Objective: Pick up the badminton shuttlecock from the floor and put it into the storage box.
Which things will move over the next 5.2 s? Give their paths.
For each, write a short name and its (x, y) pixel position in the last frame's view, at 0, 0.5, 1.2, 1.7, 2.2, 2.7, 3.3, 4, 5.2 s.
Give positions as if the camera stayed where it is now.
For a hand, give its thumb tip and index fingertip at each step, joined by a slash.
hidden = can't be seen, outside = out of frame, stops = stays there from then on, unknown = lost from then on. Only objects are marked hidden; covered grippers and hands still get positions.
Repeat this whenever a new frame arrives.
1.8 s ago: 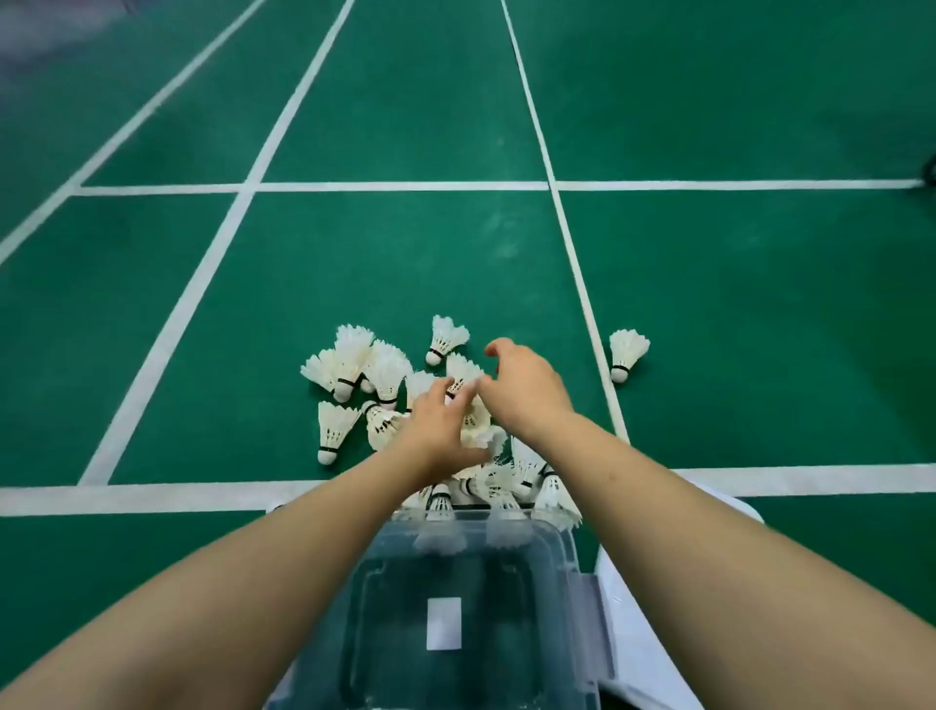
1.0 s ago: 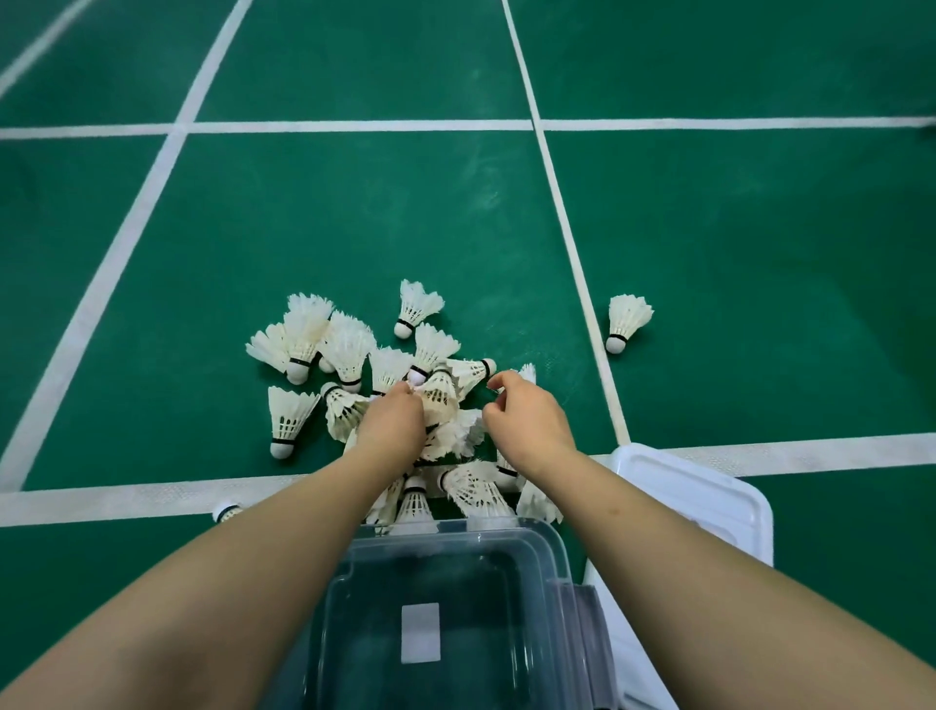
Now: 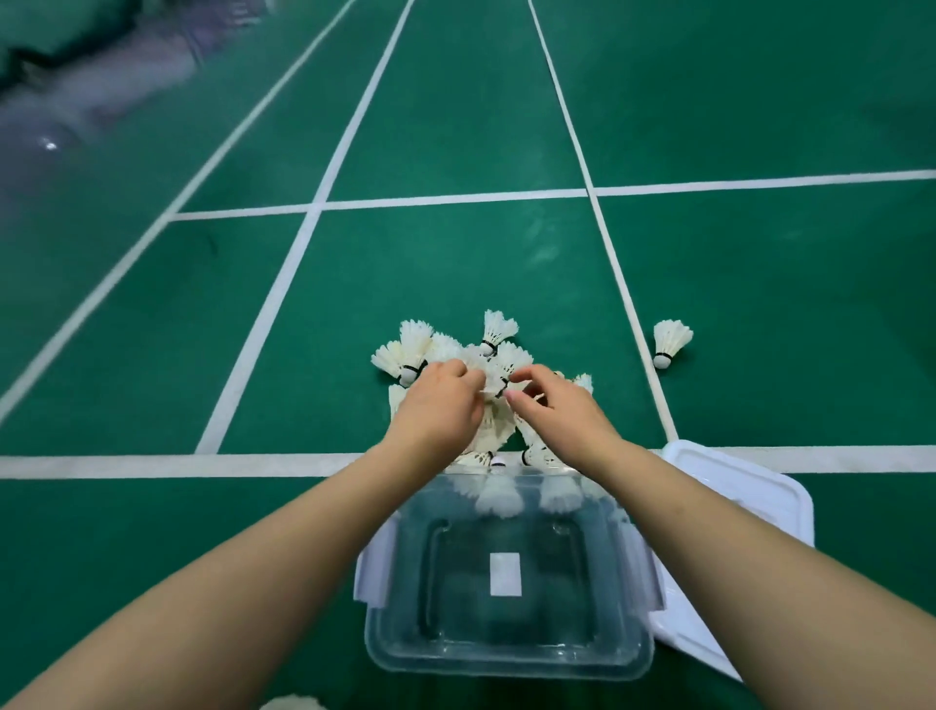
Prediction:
white feather shuttlecock: (490, 425) (483, 462) (489, 545) (457, 535) stops
white feather shuttlecock: (475, 366) (463, 399) (454, 404) (439, 438) (441, 435) (479, 439) (527, 485) (478, 532) (484, 534)
left hand: (482, 386)/(474, 390) (485, 427)/(455, 407) (448, 436)/(440, 409) (427, 480)/(427, 437) (439, 468)/(439, 426) (450, 466)/(447, 470) (489, 493)/(496, 442) (449, 485)/(449, 442) (544, 444)/(540, 386)
right hand: (504, 388)/(504, 381) (499, 454)/(479, 450) (526, 549)/(506, 554) (480, 548)/(470, 552) (487, 535)/(484, 537) (504, 454)/(502, 415) (528, 491)/(538, 494) (495, 528)/(497, 537) (615, 402)/(609, 425)

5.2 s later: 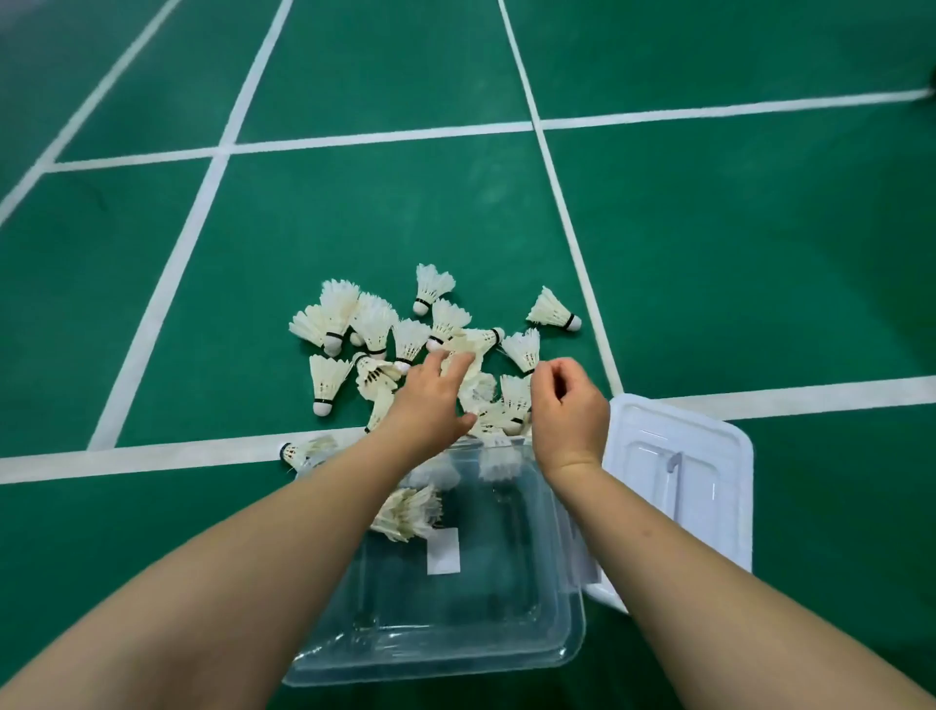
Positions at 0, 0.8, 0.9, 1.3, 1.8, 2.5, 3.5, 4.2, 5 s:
white feather shuttlecock: (477, 392) (479, 396) (480, 393) (475, 392) (411, 373) (484, 483) (438, 526) (439, 517) (439, 517)
white feather shuttlecock: (461, 353) (460, 353) (462, 351) (464, 356) (360, 343) (376, 461) (396, 473) (453, 473) hidden
left hand: (475, 413)/(469, 349) (468, 379)/(471, 383) (469, 373)/(469, 377) (459, 364)/(452, 373) (382, 355)/(374, 373) (380, 460)/(378, 478) (428, 489)/(397, 476) (437, 479)/(456, 436) (475, 528)/(456, 451)
right hand: (543, 365)/(536, 392) (572, 361)/(567, 383) (569, 360)/(563, 381) (547, 370)/(542, 395) (399, 371)/(418, 363) (505, 484)/(495, 486) (452, 515)/(445, 502) (467, 486)/(462, 441) (495, 512)/(501, 509)

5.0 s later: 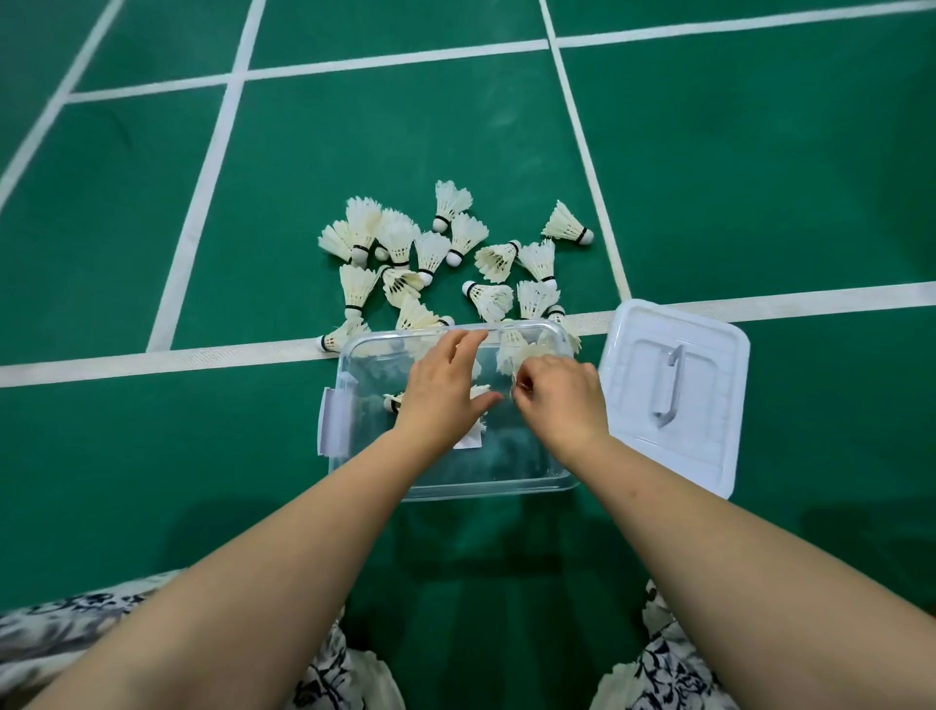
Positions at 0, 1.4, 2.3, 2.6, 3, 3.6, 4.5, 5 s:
white feather shuttlecock: hidden (432, 322) (432, 322) (432, 322) (436, 327) (432, 271) (517, 364) (504, 366)
white feather shuttlecock: (418, 318) (418, 318) (418, 318) (423, 321) (423, 316) (428, 241) (479, 302) (473, 310)
left hand: (499, 389)/(482, 325) (414, 315)/(401, 277) (420, 337)/(421, 311) (412, 328)/(413, 335) (418, 340)/(428, 327) (424, 269)/(422, 270) (488, 330)/(462, 325) (481, 340)/(460, 332)
right hand: (516, 375)/(521, 377) (485, 285)/(493, 308) (468, 276)/(477, 292) (477, 277)/(486, 294) (471, 279)/(480, 297) (458, 271)/(469, 269) (550, 370)/(539, 345) (531, 376)/(523, 357)

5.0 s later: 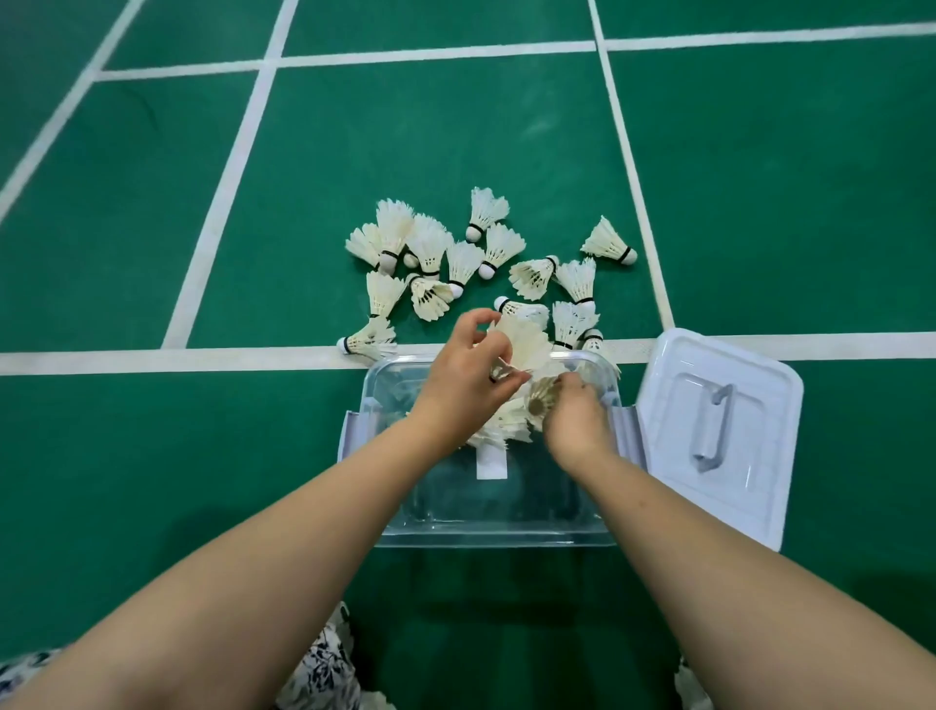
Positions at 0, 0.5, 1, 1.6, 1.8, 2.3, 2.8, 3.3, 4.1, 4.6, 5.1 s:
white feather shuttlecock: (543, 401) (540, 420) (547, 427) (545, 436) stops
white feather shuttlecock: (519, 345) (522, 349) (516, 356) (494, 393) (475, 409) (457, 493) (453, 499) (439, 497) stops
white feather shuttlecock: (429, 244) (429, 244) (429, 244) (429, 244) (429, 244) (429, 244) (429, 244) (429, 244) (429, 244) (422, 238) (460, 219)
white feather shuttlecock: (430, 296) (430, 296) (430, 296) (430, 296) (430, 296) (430, 296) (430, 296) (430, 296) (430, 296) (407, 274) (432, 265)
left hand: (521, 373)/(498, 363) (522, 370)/(501, 331) (519, 381)/(503, 333) (501, 411)/(484, 348) (479, 425)/(464, 367) (452, 501)/(461, 452) (437, 514)/(460, 459) (417, 321)/(422, 315) (407, 286)/(420, 245) (384, 265)/(394, 259) (402, 251)/(422, 239)
right hand: (569, 412)/(560, 388) (548, 411)/(535, 418) (551, 395)/(550, 405) (555, 396)/(567, 379) (557, 398)/(574, 380) (541, 402)/(546, 388) (528, 396)/(524, 385) (506, 332)/(486, 321) (446, 289)/(430, 282) (460, 291)/(443, 284) (468, 269)/(474, 214)

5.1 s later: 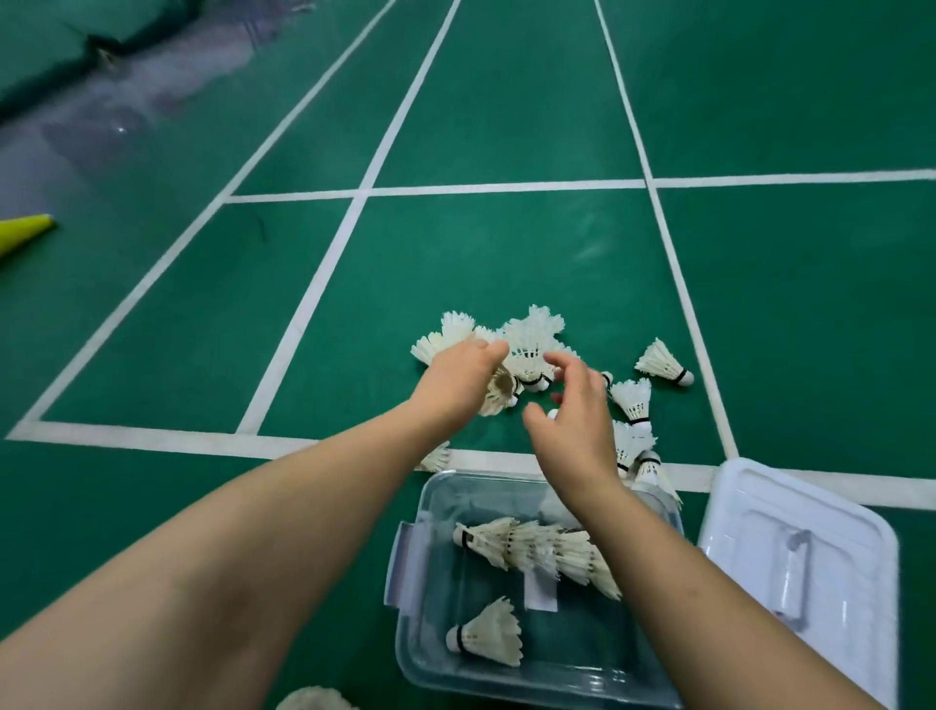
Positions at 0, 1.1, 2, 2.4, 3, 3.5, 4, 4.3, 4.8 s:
white feather shuttlecock: (526, 351) (562, 561) (529, 618) (520, 629) stops
white feather shuttlecock: (497, 389) (520, 552) (539, 563) (548, 565) (602, 585) (590, 622) (559, 622) (535, 627) (547, 623)
white feather shuttlecock: hidden hidden hidden hidden (564, 552) (527, 555) (541, 539) (545, 537) (560, 550)
left hand: (471, 374)/(490, 366) (496, 524)/(501, 527) (519, 539)/(519, 536) (528, 537)/(529, 534) (594, 601)/(560, 556) (512, 572)/(502, 565) (529, 538)/(522, 538) (534, 542)/(526, 539) (528, 555)/(545, 548)
right hand: (533, 400)/(541, 350) (581, 567)/(592, 575) (557, 603)/(563, 625) (583, 533)/(570, 541) (631, 583)/(611, 576) (615, 627)/(606, 646) (602, 638)/(577, 631) (559, 622)/(558, 621) (556, 592)/(563, 591)

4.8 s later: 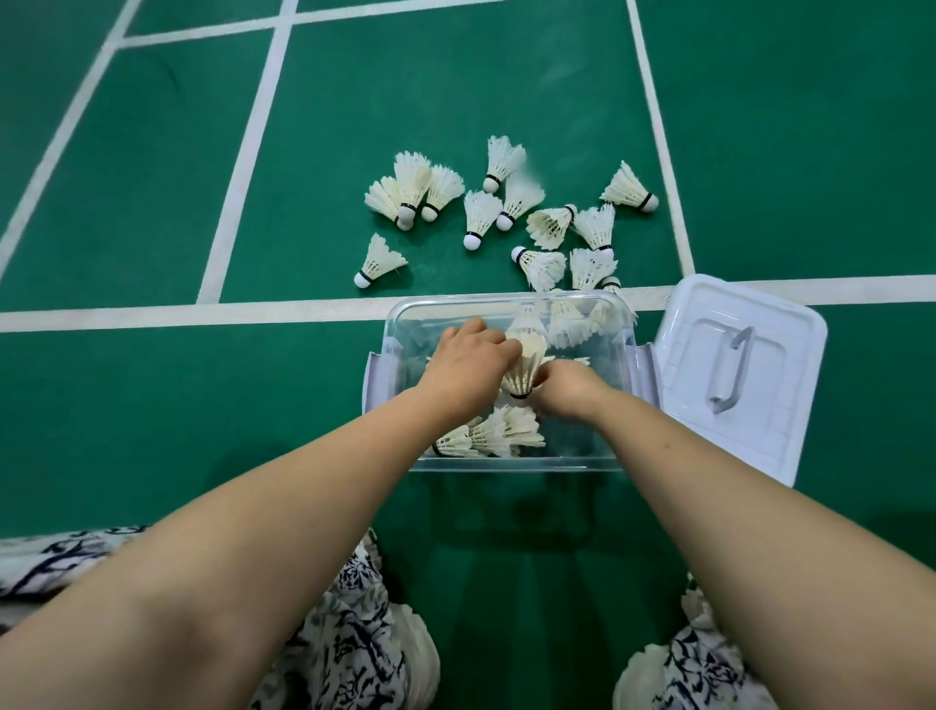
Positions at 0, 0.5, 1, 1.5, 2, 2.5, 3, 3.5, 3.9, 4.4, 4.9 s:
white feather shuttlecock: (524, 362) (548, 367) (558, 416) (538, 390) (527, 422) stops
white feather shuttlecock: (589, 269) (589, 269) (589, 269) (589, 269) (589, 269) (589, 269) (589, 269) (589, 269) (625, 288) (609, 282) (594, 211)
left hand: (492, 364)/(508, 358) (534, 354)/(542, 346) (529, 356)/(532, 324) (537, 362)/(532, 316) (530, 364)/(525, 316) (541, 272)/(521, 220) (600, 277)/(592, 219) (620, 314)/(608, 279) (612, 340)/(614, 285) (590, 288)/(585, 274) (590, 239)/(582, 209)
right hand: (520, 396)/(528, 397) (540, 358)/(548, 358) (579, 382)/(573, 384) (561, 392)/(554, 394) (558, 429)/(552, 418) (555, 301)/(538, 289) (632, 255)/(618, 247) (655, 277)/(640, 273) (666, 286)/(648, 279) (665, 288)/(647, 282) (643, 248)/(633, 230)

